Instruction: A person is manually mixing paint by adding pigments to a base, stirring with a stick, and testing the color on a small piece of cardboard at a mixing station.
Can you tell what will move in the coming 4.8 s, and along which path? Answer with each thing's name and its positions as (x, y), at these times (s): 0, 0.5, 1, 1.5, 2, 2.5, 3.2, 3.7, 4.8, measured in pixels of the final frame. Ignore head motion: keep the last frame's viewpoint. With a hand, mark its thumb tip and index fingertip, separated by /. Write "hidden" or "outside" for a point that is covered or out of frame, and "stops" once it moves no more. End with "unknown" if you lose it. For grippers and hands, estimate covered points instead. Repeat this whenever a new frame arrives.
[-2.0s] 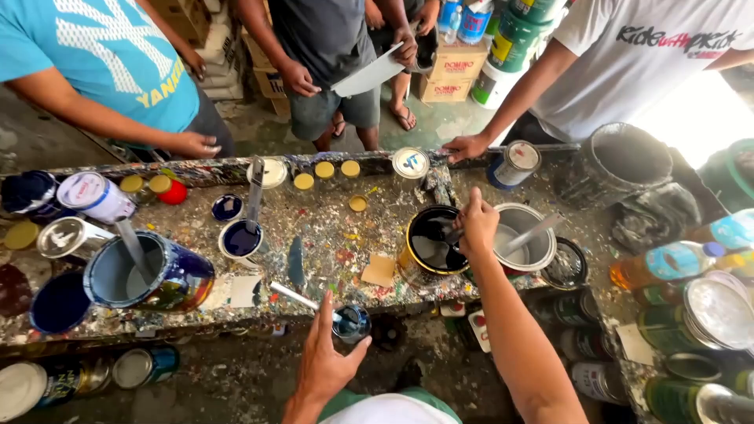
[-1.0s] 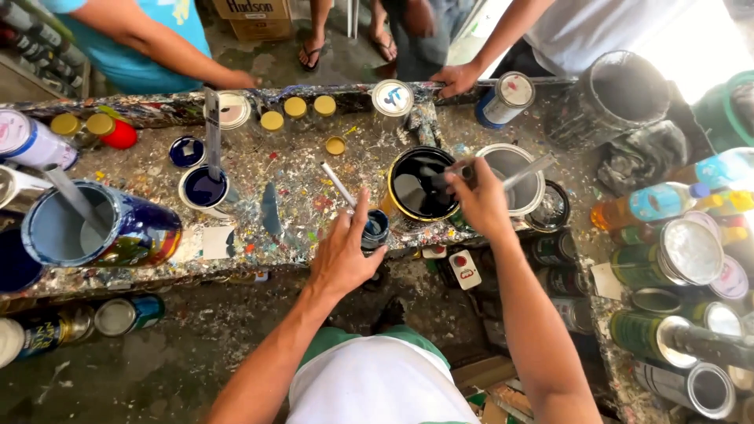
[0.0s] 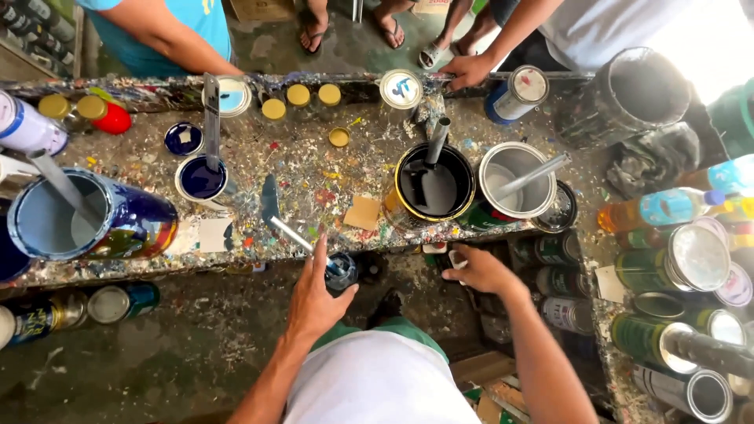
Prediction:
small glass jar of dark blue paint: (339, 272) (345, 267) (415, 276) (447, 270) (494, 243) (494, 245) (524, 210) (526, 205) (528, 211)
thin metal stirring stick: (295, 237) (293, 234) (375, 229) (410, 217) (472, 183) (470, 185) (520, 150) (527, 139) (501, 146)
long gray stirrer with silver-coated end: (533, 175) (533, 175) (537, 189) (559, 189) (569, 196) (577, 186) (567, 196) (735, 201) (598, 189)
left hand: (357, 287)/(323, 230) (363, 288)/(325, 228) (434, 295)/(403, 226) (464, 290)/(440, 216) (501, 270)/(502, 194) (499, 271)/(505, 197) (517, 235)/(536, 168) (518, 228)/(538, 159) (527, 231)/(533, 161)
right hand: (443, 272)/(455, 248) (565, 185)/(572, 183) (510, 169)/(523, 179) (524, 182)/(526, 192) (544, 185)/(557, 193) (562, 172)/(564, 189) (568, 176)/(569, 199) outside (648, 183)/(642, 197)

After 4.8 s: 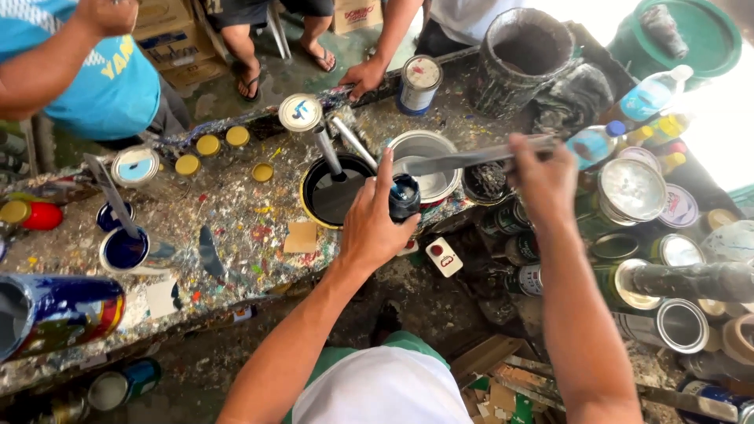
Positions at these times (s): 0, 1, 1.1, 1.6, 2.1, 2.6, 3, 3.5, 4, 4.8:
small glass jar of dark blue paint: (404, 197) (226, 254) (225, 254) (237, 252) (230, 252) (240, 255) (236, 254) (239, 251) (240, 254) (253, 263)
thin metal stirring stick: (356, 144) (181, 225) (181, 226) (201, 229) (194, 228) (180, 240) (169, 251) (184, 257) (197, 257) (190, 262)
long gray stirrer with silver-coated end: (477, 155) (427, 159) stops
small brown cardboard square: (300, 238) (308, 237) (310, 236) (273, 246) (302, 243) (275, 210) (283, 212) stops
left hand: (414, 216)/(387, 149) (233, 267)/(214, 225) (232, 269)/(215, 229) (247, 268)/(228, 239) (242, 268)/(221, 240) (247, 267)/(227, 241) (244, 264)/(220, 243) (246, 263)/(225, 241) (245, 266)/(226, 235) (259, 277)/(241, 244)
right hand: (515, 137)/(518, 151) (289, 244)/(316, 238) (286, 242)/(311, 234) (235, 249)/(243, 244) (263, 252)/(246, 246) (205, 230)/(221, 237) (198, 251)/(197, 247) (210, 255)/(213, 254) (231, 243)/(236, 250) (211, 258)/(222, 257)

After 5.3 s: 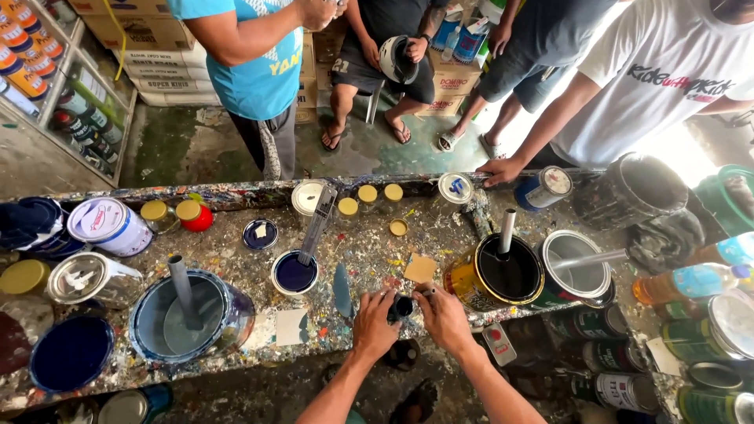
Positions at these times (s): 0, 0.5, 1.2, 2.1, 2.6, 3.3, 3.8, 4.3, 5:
small glass jar of dark blue paint: (402, 309) (399, 308) (399, 307) (366, 267) (360, 258) stops
thin metal stirring stick: (422, 294) (417, 292) (423, 294) (372, 234) (372, 231) stops
gray stirring pipe with black-coated end: (507, 232) (507, 232) (507, 232) (518, 245) (525, 252) (518, 274) (514, 264) (517, 263) (521, 260)
left hand: (401, 323)/(392, 288) (401, 324)/(393, 292) (400, 324)/(394, 292) (383, 281)/(357, 253) (368, 293)/(341, 272) (515, 310)/(489, 240) (515, 308)/(484, 237) (515, 310)/(485, 237) (512, 305)/(477, 239)
right hand: (415, 295)/(417, 298) (407, 293)/(400, 288) (420, 295)/(416, 292) (500, 214)/(521, 191) (554, 209)/(546, 226) (547, 231)/(541, 261) (541, 227)/(528, 259) (525, 247)/(532, 242) (544, 230)/(535, 260)

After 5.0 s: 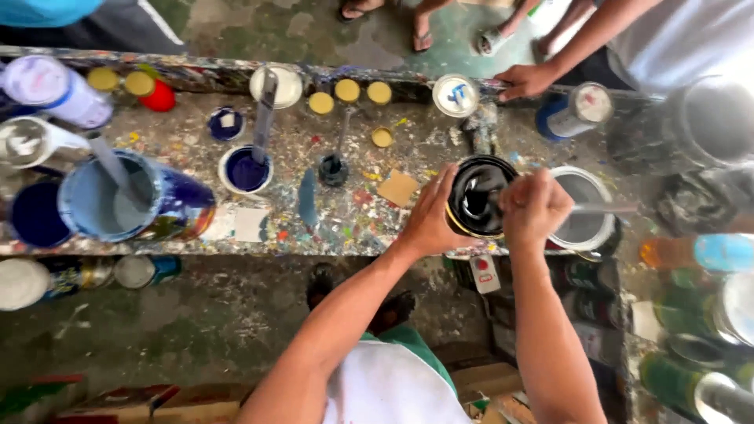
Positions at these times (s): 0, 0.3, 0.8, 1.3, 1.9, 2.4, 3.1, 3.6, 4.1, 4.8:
yellow can of black paint: (481, 198) (474, 195) (466, 200) (466, 200) (490, 197) (491, 199) (494, 202) (495, 206) (493, 208) (478, 197)
gray stirring pipe with black-coated end: (500, 203) (482, 185) hidden hidden (504, 191) (519, 196) hidden hidden hidden (512, 197)
small brown cardboard square: (397, 188) (397, 188) (402, 187) (386, 170) stops
left hand: (478, 251)/(455, 170) (470, 245)/(447, 160) (413, 213)/(373, 173) (386, 188)/(368, 157) (499, 241)/(472, 167) (499, 236)/(489, 179) (501, 239)/(492, 187) (491, 250)/(487, 180) (485, 246)/(495, 182) (480, 250)/(459, 164)
right hand: (538, 170)/(518, 205) (529, 159)/(506, 196) (508, 183)/(511, 189) (530, 148)/(515, 145) (535, 157)/(519, 187) (547, 170)/(516, 196) (537, 173)/(510, 192) (530, 172)/(511, 173) (530, 176)/(512, 205) (523, 166)/(508, 199)

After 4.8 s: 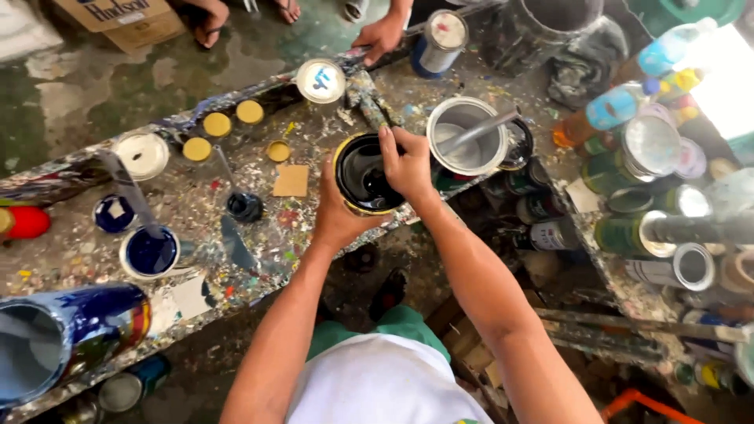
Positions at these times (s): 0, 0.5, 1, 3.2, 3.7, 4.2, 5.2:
yellow can of black paint: (370, 174) (376, 174) (384, 173) hidden (393, 172) stops
gray stirring pipe with black-coated end: (390, 165) (378, 168) (397, 164) hidden hidden (364, 193) (364, 193)
left hand: (392, 223)/(333, 155) (393, 217)/(333, 151) (388, 219)/(330, 155) outside outside outside (377, 248)/(329, 196)

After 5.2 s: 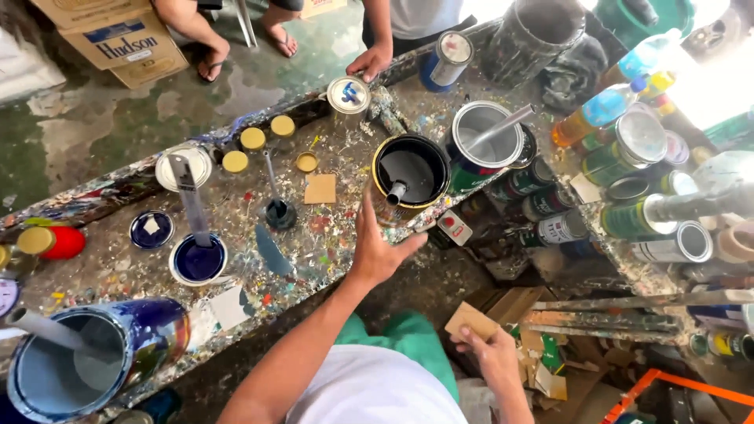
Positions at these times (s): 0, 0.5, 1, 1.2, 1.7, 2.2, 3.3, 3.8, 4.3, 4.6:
yellow can of black paint: (410, 174) (407, 172) (371, 208) (337, 227) (316, 239) (310, 243) (333, 231) stops
gray stirring pipe with black-coated end: (398, 192) (380, 176) (338, 222) (306, 243) (288, 259) (276, 264) (300, 249) stops
small brown cardboard square: (471, 323) (449, 205) (430, 242) (402, 257) (523, 204) (581, 146) hidden (566, 153) stops
large shiny unlabelled tin can: hidden hidden hidden hidden hidden hidden outside outside (248, 69) (262, 82)
small shiny unlabelled tin can: hidden hidden hidden hidden hidden hidden hidden hidden (272, 25) (290, 36)
left hand: (421, 236)/(365, 194) (396, 162)/(375, 150) (356, 205)/(335, 192) (320, 225)/(302, 209) (300, 238)/(285, 218) (284, 242)/(282, 235) (311, 263)/(264, 253) (237, 290)/(132, 282) (280, 60)/(163, 43) (279, 72)/(196, 52)
right hand: (460, 324)/(459, 321) (436, 223)/(435, 198) (409, 260)/(404, 228) (386, 276)/(384, 256) (509, 218)/(509, 212) (570, 159)/(579, 166) (319, 24)/outside (220, 29)/outside (273, 55)/outside (292, 64)/outside

